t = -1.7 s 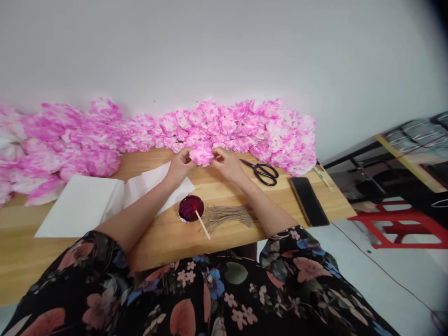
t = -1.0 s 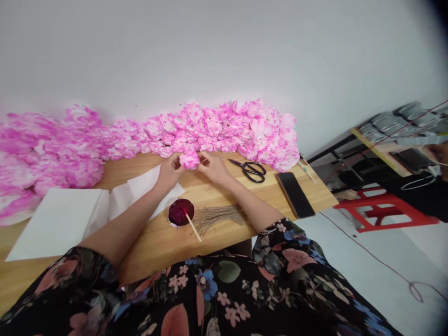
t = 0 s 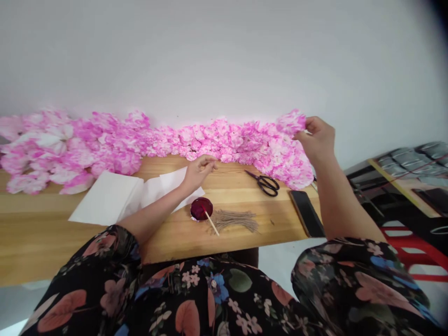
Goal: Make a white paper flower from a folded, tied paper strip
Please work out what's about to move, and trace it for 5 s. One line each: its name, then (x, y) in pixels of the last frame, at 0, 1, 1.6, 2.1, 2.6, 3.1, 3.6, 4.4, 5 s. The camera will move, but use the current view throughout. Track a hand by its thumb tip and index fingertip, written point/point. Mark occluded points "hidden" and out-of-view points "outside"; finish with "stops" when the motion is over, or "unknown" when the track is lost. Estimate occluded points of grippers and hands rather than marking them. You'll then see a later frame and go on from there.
pink paper flower: (292, 123) (204, 122) (186, 122) (173, 124) (160, 127) (158, 128) (163, 134) stops
left hand: (215, 164)/(215, 162) (164, 131)/(166, 128) (154, 141)/(157, 141) (151, 145)/(155, 145) (151, 144)/(155, 147) (154, 144)/(154, 148) (154, 144)/(154, 146) (162, 178)/(158, 183) (179, 229)/(178, 235)
right hand: (294, 136)/(294, 128) (217, 127)/(211, 123) (199, 121)/(190, 119) (187, 118)/(177, 119) (172, 121)/(163, 122) (170, 124)/(162, 124) (178, 117)/(166, 113) (222, 180)/(214, 178) (271, 209)/(266, 219)

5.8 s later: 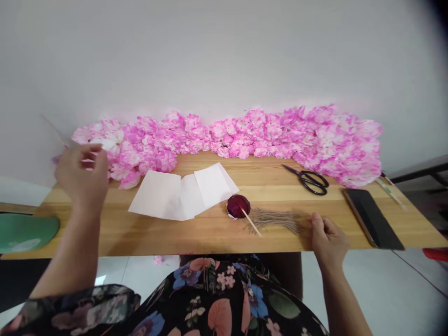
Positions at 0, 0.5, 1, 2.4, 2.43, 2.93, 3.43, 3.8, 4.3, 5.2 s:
pale pink paper flower: hidden hidden (113, 143) (227, 159) (216, 155) (110, 124) (117, 132) hidden hidden hidden
mostly white paper flower: (110, 145) (110, 145) (110, 145) hidden hidden hidden hidden hidden hidden (124, 111)
left hand: (102, 154)/(101, 150) (110, 148)/(108, 147) (124, 144)/(119, 144) (216, 167)/(218, 162) (206, 161)/(207, 156) (108, 122)/(101, 113) (118, 128)/(118, 125) (93, 122)/(91, 113) (113, 151)/(100, 140) (112, 107)/(118, 104)
right hand: (313, 211)/(308, 222) (312, 215)/(303, 222) (317, 209)/(307, 215) (238, 174)/(233, 167) (241, 173)/(236, 166) (282, 166)/(277, 163) (287, 165)/(282, 166) (289, 164)/(284, 164) (288, 164)/(283, 166) (285, 167)/(281, 171)

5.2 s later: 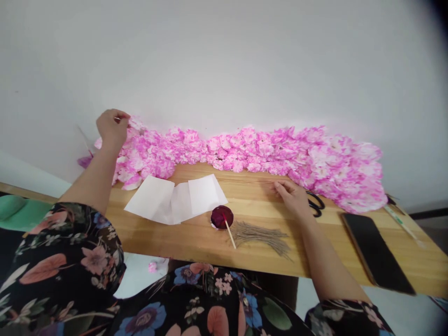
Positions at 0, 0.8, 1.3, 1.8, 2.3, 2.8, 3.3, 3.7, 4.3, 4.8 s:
mostly white paper flower: (133, 124) (136, 133) (141, 131) (135, 127) (138, 129) (136, 126) (139, 131) stops
left hand: (125, 121)/(130, 118) (135, 132)/(137, 129) (141, 134)/(144, 125) (136, 129)/(135, 123) (135, 132)/(135, 133) (136, 132)/(134, 131) (138, 136)/(138, 135) (131, 136)/(126, 138) (134, 145)/(133, 143) (132, 167)/(127, 166)

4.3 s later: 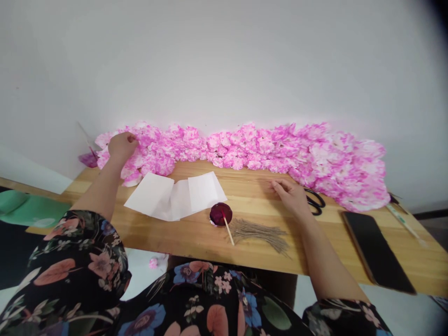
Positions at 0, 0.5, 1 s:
left hand: (136, 142)/(136, 140) (135, 164)/(130, 163) (126, 178)/(120, 182)

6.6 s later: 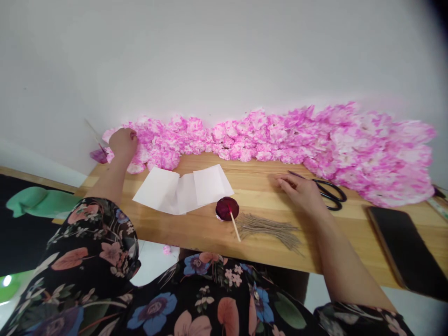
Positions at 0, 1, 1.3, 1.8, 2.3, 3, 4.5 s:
small folded white paper stack: (211, 184) (211, 184) (211, 184) (211, 184) (211, 184) (211, 184) (240, 177)
white tissue paper sheet: (186, 192) (186, 192) (186, 192) (186, 192) (186, 192) (186, 192) (216, 181)
left hand: (137, 132)/(133, 135) (143, 160)/(143, 157) (170, 169)/(170, 167) (202, 182)/(203, 183) (199, 186)/(201, 185) (165, 183)/(166, 177) (213, 187)/(216, 184)
right hand: (279, 180)/(275, 179) (276, 181)/(272, 182) (276, 182)/(271, 184) (275, 181)/(270, 183) (324, 195)/(315, 188) (270, 186)/(266, 182) (254, 172)/(255, 173)

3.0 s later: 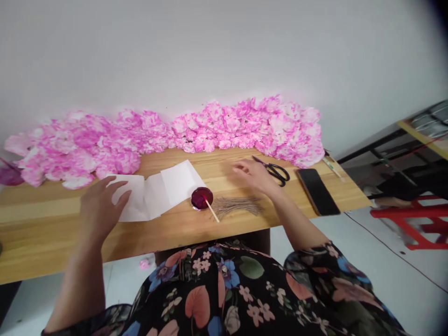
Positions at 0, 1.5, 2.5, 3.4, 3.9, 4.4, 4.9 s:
small folded white paper stack: (181, 181) (209, 166) (225, 159) (223, 163) stops
white tissue paper sheet: (155, 194) (187, 173) (167, 186) (175, 183) stops
left hand: (128, 189)/(127, 182) (185, 181)/(187, 179) (137, 191)/(149, 190) (169, 180)/(171, 182) (192, 155)/(194, 150) (184, 153)/(188, 147) (188, 154)/(192, 152)
right hand: (235, 169)/(231, 166) (219, 159)/(221, 160) (236, 156)/(228, 153) (229, 160)/(224, 147) stops

